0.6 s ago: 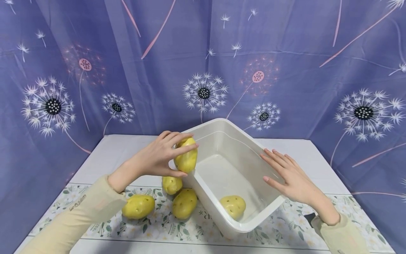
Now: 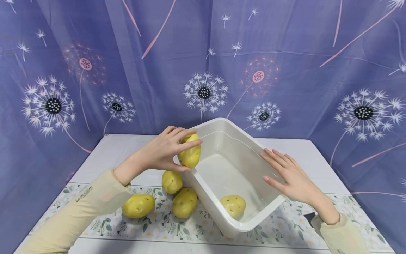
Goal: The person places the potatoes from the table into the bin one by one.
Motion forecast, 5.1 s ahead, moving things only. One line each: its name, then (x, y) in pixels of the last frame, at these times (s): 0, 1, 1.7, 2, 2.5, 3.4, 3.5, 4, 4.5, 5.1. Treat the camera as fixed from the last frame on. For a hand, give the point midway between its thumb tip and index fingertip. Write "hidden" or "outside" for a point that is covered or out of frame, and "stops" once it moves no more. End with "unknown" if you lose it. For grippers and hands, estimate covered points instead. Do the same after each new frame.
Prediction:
yellow potato: (190, 150) (199, 143) (204, 139) (207, 138) (210, 136) (215, 132) stops
left hand: (197, 157) (208, 149) (214, 144) (216, 143) (218, 141) (223, 137) (223, 137) (224, 135) (224, 136) (224, 138)

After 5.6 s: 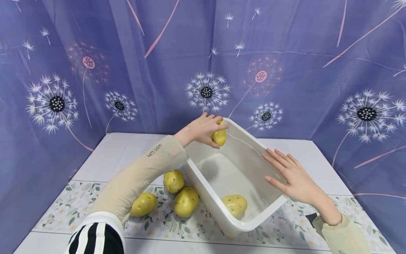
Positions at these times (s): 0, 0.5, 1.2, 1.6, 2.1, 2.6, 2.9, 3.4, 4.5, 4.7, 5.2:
yellow potato: (219, 133) (200, 165) stops
left hand: (226, 138) (225, 137) (223, 137) (220, 136) (217, 136) (213, 134) (210, 135) (204, 137) (186, 145) (183, 147) (176, 154)

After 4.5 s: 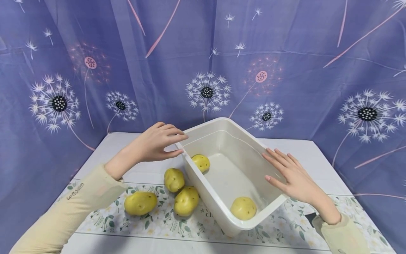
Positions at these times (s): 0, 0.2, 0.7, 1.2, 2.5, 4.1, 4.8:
left hand: (187, 145) (183, 147) (176, 153) (171, 157) (162, 177) (154, 202) (154, 207)

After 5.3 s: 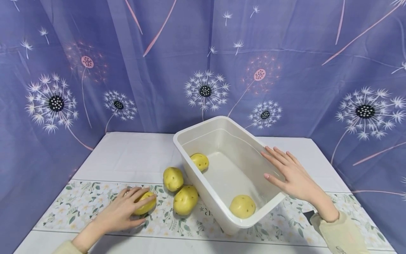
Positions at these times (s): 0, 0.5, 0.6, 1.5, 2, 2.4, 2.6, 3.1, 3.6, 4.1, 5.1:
yellow potato: (141, 202) (142, 202) (142, 202) (141, 200) (142, 198) (144, 195) (145, 194) (147, 179) (151, 171) (154, 164) (171, 152)
left hand: (154, 209) (152, 208) (152, 207) (151, 204) (152, 202) (154, 198) (155, 197) (157, 182) (161, 175) (163, 169) (178, 158)

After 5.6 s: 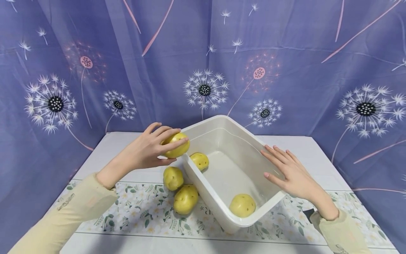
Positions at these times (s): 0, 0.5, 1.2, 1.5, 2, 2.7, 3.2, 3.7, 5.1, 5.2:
yellow potato: (175, 145) (180, 141) (191, 138) (195, 135) (201, 132) (209, 125) (215, 123) (221, 122) (224, 188) (224, 188)
left hand: (182, 151) (188, 146) (200, 142) (204, 139) (210, 136) (218, 130) (224, 127) (229, 128) (230, 122) (229, 122)

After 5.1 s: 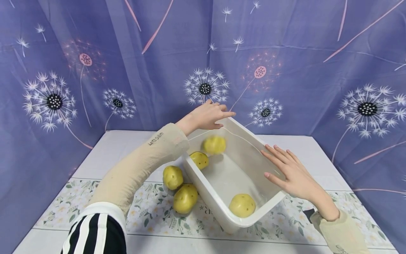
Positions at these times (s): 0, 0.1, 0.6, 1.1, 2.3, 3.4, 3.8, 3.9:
left hand: (231, 122) (230, 122) (229, 124) (225, 126) (218, 129) (205, 139) (199, 144) (198, 145)

